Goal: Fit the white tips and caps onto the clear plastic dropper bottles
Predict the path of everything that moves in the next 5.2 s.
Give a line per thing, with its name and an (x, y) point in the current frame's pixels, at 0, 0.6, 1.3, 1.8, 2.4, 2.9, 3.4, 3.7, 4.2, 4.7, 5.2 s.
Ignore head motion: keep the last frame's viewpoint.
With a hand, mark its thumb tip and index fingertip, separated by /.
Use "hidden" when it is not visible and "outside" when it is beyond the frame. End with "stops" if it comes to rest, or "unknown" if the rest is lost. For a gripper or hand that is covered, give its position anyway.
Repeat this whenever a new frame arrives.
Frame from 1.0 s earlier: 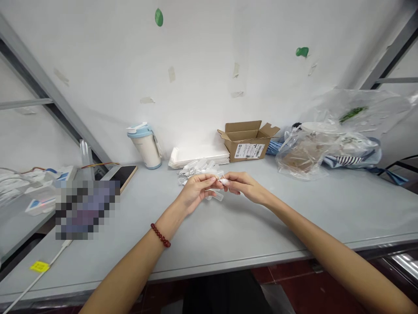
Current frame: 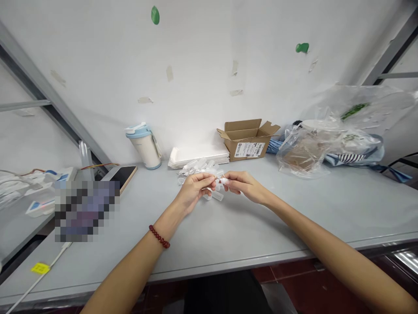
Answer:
clear dropper bottle with white tip: (223, 181) (223, 182) (221, 186) (217, 180) (212, 183) (212, 183) (213, 183) (217, 182) (216, 182) (216, 182) (213, 183)
left hand: (216, 178)/(216, 182) (217, 180)/(217, 183) (220, 186)/(216, 191) (215, 179)/(213, 183) (197, 171)/(198, 168) (200, 183)/(203, 179) (201, 178)/(205, 178) (212, 183)/(214, 184) (212, 180)/(215, 180) (207, 178)/(210, 177) (207, 176)/(206, 186)
right hand: (225, 182)/(223, 189) (224, 183)/(225, 191) (223, 188)/(228, 196) (223, 184)/(220, 181) (226, 182)/(223, 179) (222, 186)/(216, 181) (223, 187)/(217, 181) (222, 186)/(216, 181) (222, 185)/(217, 180) (223, 184)/(218, 179) (222, 182)/(218, 175)

